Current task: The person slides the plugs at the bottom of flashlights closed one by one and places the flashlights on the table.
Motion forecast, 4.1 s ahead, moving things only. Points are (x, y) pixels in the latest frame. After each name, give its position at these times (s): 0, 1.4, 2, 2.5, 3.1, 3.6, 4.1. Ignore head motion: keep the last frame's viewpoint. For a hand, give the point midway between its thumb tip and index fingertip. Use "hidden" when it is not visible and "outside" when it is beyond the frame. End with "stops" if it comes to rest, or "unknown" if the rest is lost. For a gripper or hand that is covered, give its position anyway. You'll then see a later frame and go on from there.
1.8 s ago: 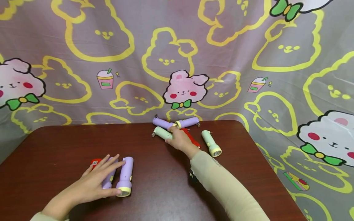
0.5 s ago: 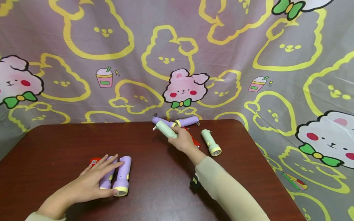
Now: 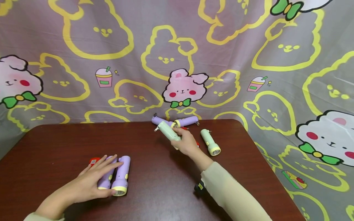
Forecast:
pale green flashlight: (170, 134) (178, 141) (178, 149) (177, 155) (174, 158) (172, 159) (168, 159)
left hand: (119, 179) (119, 178) (119, 178) (119, 179) (119, 177) (124, 166) (138, 149)
right hand: (172, 135) (176, 144) (175, 151) (173, 156) (170, 159) (168, 161) (164, 161)

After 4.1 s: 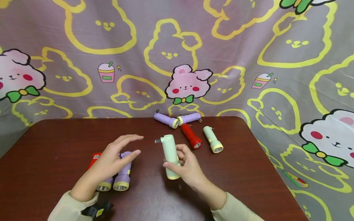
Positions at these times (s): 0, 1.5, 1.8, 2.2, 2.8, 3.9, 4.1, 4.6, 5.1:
left hand: (141, 146) (160, 140) (163, 139) (165, 138) stops
right hand: (167, 158) (160, 155) (162, 154) stops

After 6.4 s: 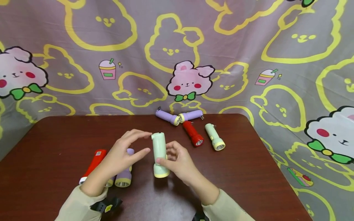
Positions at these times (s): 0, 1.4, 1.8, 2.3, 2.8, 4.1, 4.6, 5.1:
pale green flashlight: (160, 155) (146, 161) (145, 163) (143, 164) (141, 164) (139, 169) stops
left hand: (150, 142) (128, 154) (129, 159) unknown
right hand: (158, 155) (145, 161) (144, 162) stops

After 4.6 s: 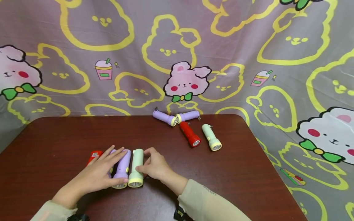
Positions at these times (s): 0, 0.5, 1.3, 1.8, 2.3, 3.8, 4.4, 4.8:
right hand: (140, 162) (140, 163) (158, 157) (178, 152) (193, 146) (188, 130) stops

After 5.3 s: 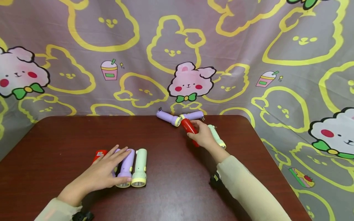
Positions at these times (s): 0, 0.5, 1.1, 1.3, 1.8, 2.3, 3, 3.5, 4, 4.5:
red flashlight: (191, 132) (189, 134) (191, 141) (191, 144) (191, 151) (189, 157) (184, 163) (182, 164) (181, 166) (179, 166)
right hand: (189, 128) (187, 130) (187, 136) (188, 139) (187, 145) (187, 151) (182, 157) (180, 158) (177, 160) (174, 160)

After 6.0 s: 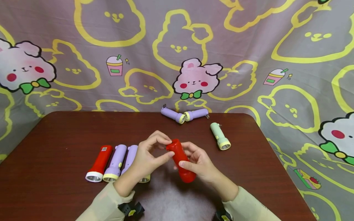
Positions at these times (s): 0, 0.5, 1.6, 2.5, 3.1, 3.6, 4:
red flashlight: (182, 161) (181, 161) (180, 162) (177, 162) (178, 160) (173, 158) (169, 158)
left hand: (173, 149) (173, 149) (174, 150) (167, 147) (146, 148) (135, 150) (132, 151)
right hand: (176, 155) (175, 156) (177, 158) (173, 156) (173, 153) (169, 151) (165, 151)

